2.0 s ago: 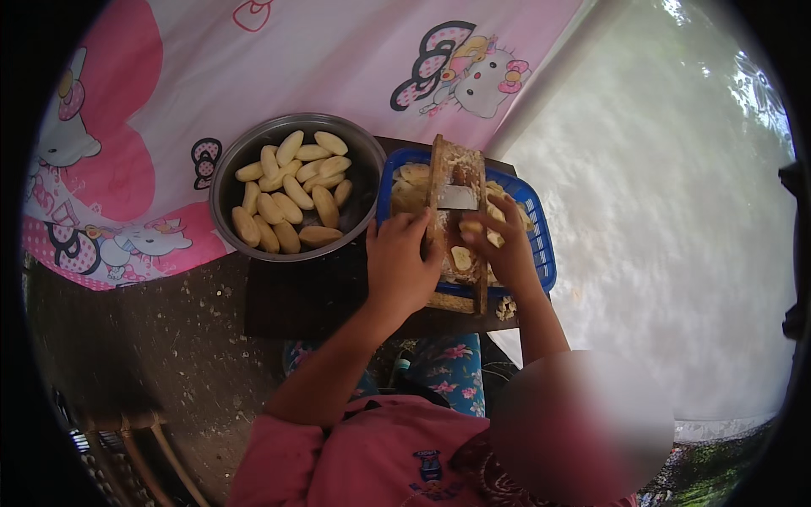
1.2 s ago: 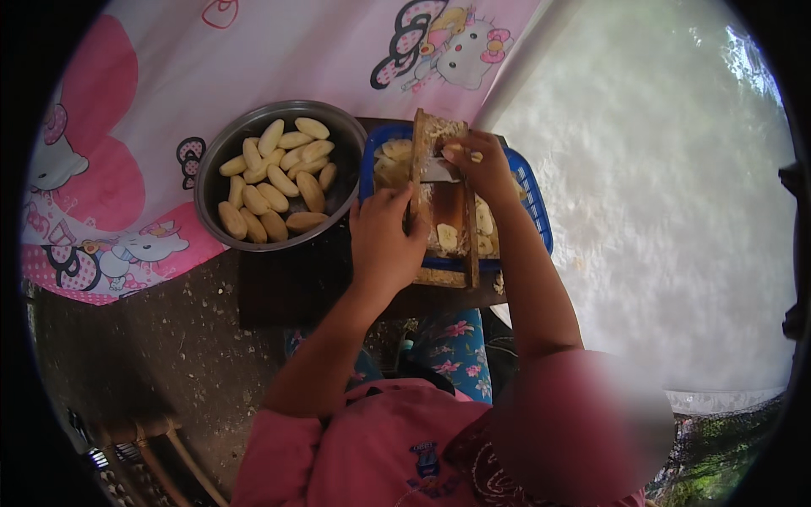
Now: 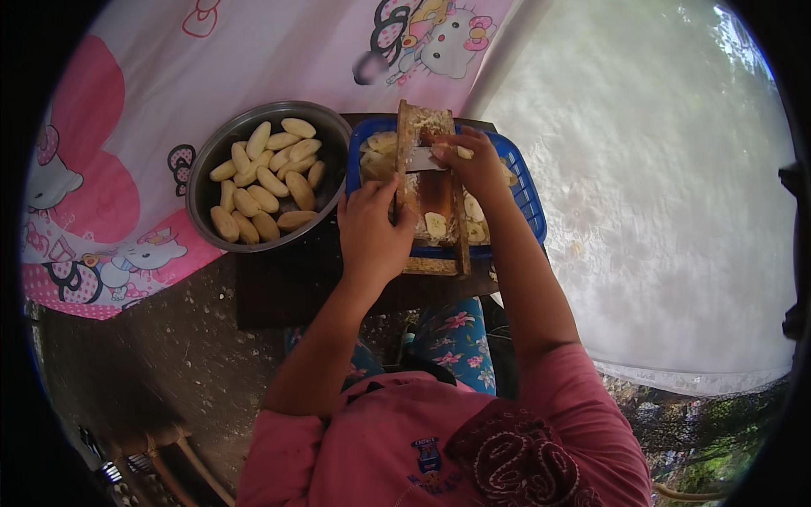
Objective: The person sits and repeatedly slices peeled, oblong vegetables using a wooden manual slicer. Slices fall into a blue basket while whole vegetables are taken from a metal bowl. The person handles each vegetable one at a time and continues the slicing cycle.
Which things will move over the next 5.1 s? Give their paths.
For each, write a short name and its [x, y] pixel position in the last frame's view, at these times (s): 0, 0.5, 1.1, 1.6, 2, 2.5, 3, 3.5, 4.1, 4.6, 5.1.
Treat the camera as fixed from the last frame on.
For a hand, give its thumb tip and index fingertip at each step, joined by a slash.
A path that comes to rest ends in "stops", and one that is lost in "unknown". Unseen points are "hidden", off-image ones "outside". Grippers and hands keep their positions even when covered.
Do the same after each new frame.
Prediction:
small peeled banana stub: [440, 148] [439, 151] [441, 150] [436, 143] [434, 153] [436, 150] [480, 155] [524, 163] hidden hidden hidden
thin banana slice: [435, 224] [435, 224] [435, 224] [435, 224] [435, 224] [435, 224] [435, 224] [434, 219] [411, 135] hidden hidden
peeled oblong banana: [258, 139] [258, 139] [258, 139] [258, 139] [258, 139] [258, 139] [258, 139] [258, 139] [258, 139] [269, 142] [278, 145]
left hand: [407, 209]/[395, 178] [405, 211]/[394, 180] [405, 209]/[394, 177] [398, 209]/[391, 177] [398, 210]/[390, 179] [396, 208]/[387, 177] [416, 237]/[426, 196] [421, 226]/[426, 216] [401, 135]/[403, 127] [286, 118]/[288, 105] [289, 148]/[284, 138]
right hand: [437, 153]/[442, 138] [436, 151]/[441, 140] [432, 154]/[438, 143] [430, 147]/[438, 139] [426, 156]/[435, 151] [441, 144]/[431, 134] [436, 172]/[432, 164] [522, 171]/[523, 158] [529, 249]/[528, 244] [530, 248]/[530, 241] [544, 251]/[546, 236]

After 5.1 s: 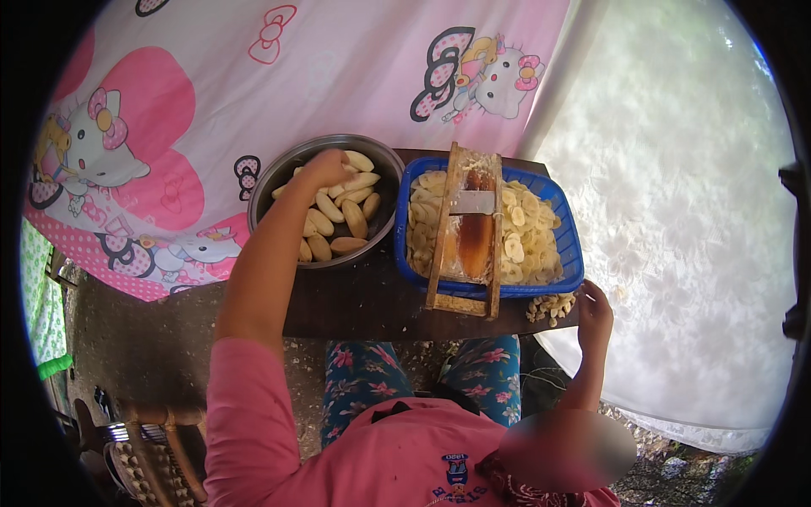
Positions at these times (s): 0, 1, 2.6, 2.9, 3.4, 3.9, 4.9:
wooden slicer with metal blade: [469, 227] [469, 227] [525, 243] stops
peeled oblong banana: [340, 171] [513, 252] [552, 252] [558, 195] [560, 195] [558, 192] [551, 230]
left hand: [349, 175]/[346, 165] [499, 254]/[499, 230] [501, 252]/[492, 221] stops
right hand: [583, 295]/[586, 280] [498, 264]/[518, 217] [534, 261]/[559, 222] [543, 213]/[562, 181] [547, 210]/[560, 182] [544, 207]/[558, 175] [538, 238]/[550, 200]

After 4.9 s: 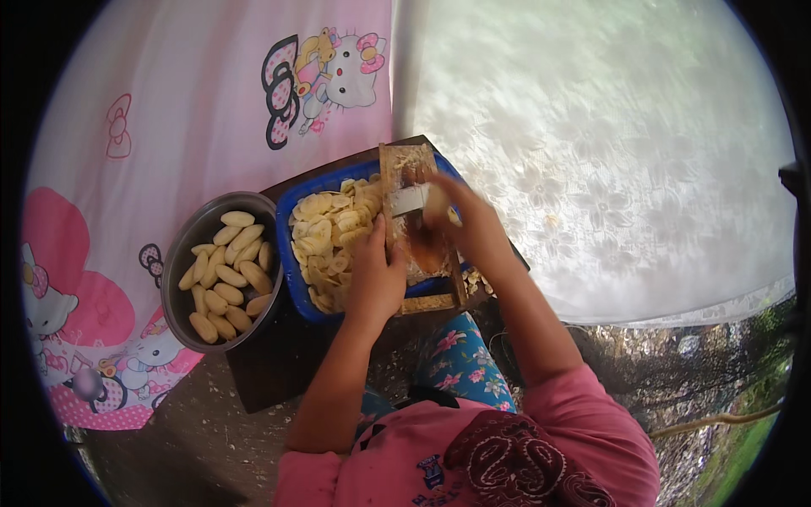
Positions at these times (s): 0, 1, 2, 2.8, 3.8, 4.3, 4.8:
peeled oblong banana: [436, 203] [430, 181] [428, 185] [418, 156] stops
right hand: [432, 213]/[428, 170] [424, 202]/[426, 160] [423, 204]/[424, 164] [417, 176]/[415, 140] [413, 188]/[412, 146] stops

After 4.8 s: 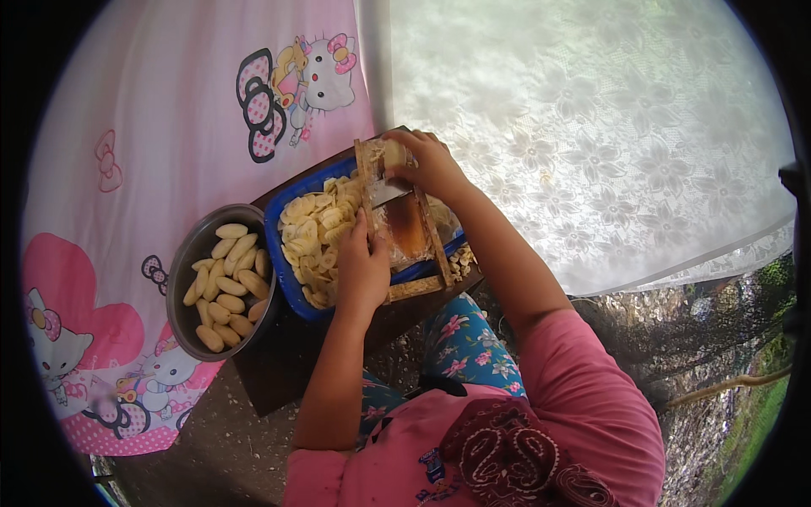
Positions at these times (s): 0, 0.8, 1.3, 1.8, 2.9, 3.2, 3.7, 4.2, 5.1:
peeled oblong banana: [394, 155] [415, 225] [414, 223] [417, 228] [409, 194] [413, 199] [418, 204] [421, 208] [410, 188]
right hand: [390, 183]/[388, 142] [410, 237]/[404, 194] [411, 232]/[403, 191] [410, 240]/[403, 198] [409, 216]/[401, 176] [408, 215]/[403, 175] [412, 220]/[405, 180] [417, 225]/[410, 185] [405, 209]/[402, 169]

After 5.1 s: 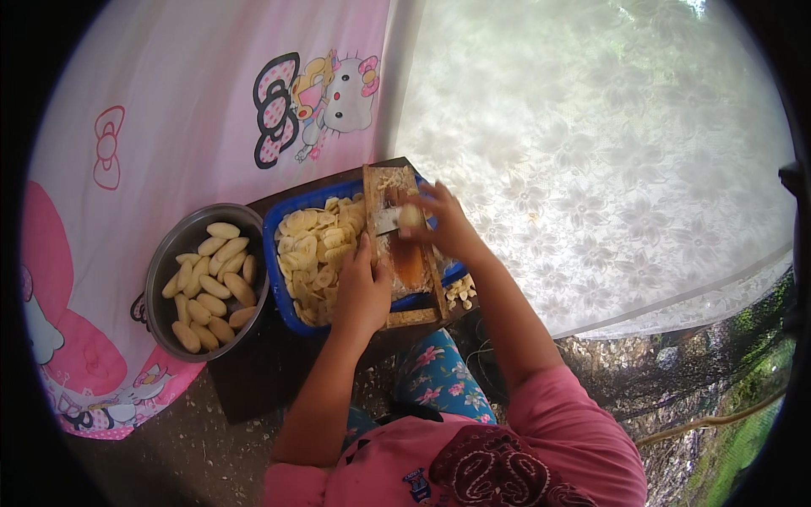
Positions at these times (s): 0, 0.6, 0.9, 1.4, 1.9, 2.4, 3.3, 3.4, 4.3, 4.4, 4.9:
wooden slicer with metal blade: [400, 243] [398, 244] [398, 245] [398, 245] [396, 242] [316, 216] [318, 235] [335, 234] [370, 239] stops
peeled oblong banana: [409, 218] [412, 255] [403, 196] [404, 196] [397, 203] [324, 167] [325, 187] [338, 188] [384, 236] [400, 218] [397, 234]
left hand: [381, 261]/[363, 234] [380, 260]/[361, 235] [379, 260]/[362, 233] [380, 260]/[363, 234] [373, 255]/[358, 232] [289, 231]/[282, 208] [295, 252]/[286, 229] [308, 250]/[295, 227] [353, 256]/[332, 232] [355, 256]/[338, 223] [377, 248]/[382, 225]
right hand: [402, 237]/[404, 199] [405, 267]/[403, 230] [393, 216]/[396, 186] [396, 215]/[401, 185] [391, 212]/[391, 186] [404, 203]/[400, 195] [431, 208]/[424, 196] [420, 201]/[415, 191] [391, 246]/[384, 222] [400, 229]/[391, 208] [411, 233]/[394, 214]

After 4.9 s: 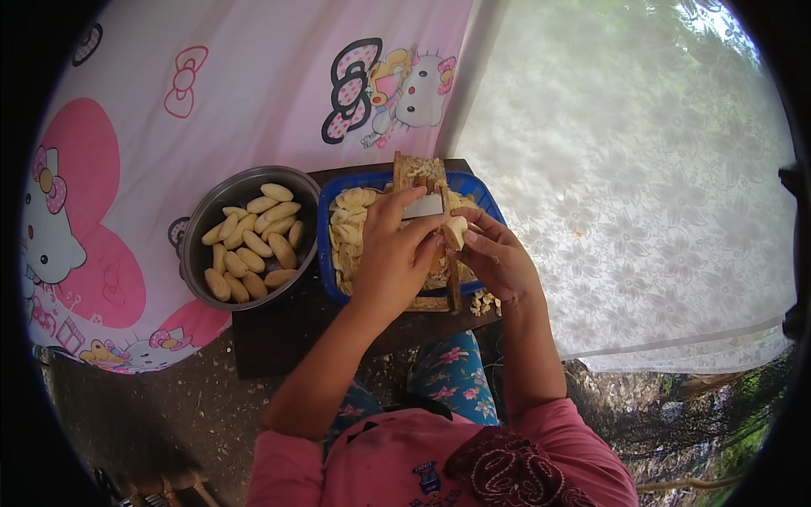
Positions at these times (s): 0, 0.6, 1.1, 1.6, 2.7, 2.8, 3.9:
peeled oblong banana: [455, 231] [437, 238] [437, 221] [440, 240] [433, 195] [433, 196] [438, 224]
left hand: [434, 239]/[443, 219] [373, 234]/[367, 213] [406, 258]/[389, 227] stops
right hand: [467, 232]/[454, 211] [437, 249]/[437, 220] [432, 231]/[435, 198] [436, 246]/[438, 218] [429, 206]/[434, 188] [428, 206]/[434, 187] [433, 225]/[439, 209]

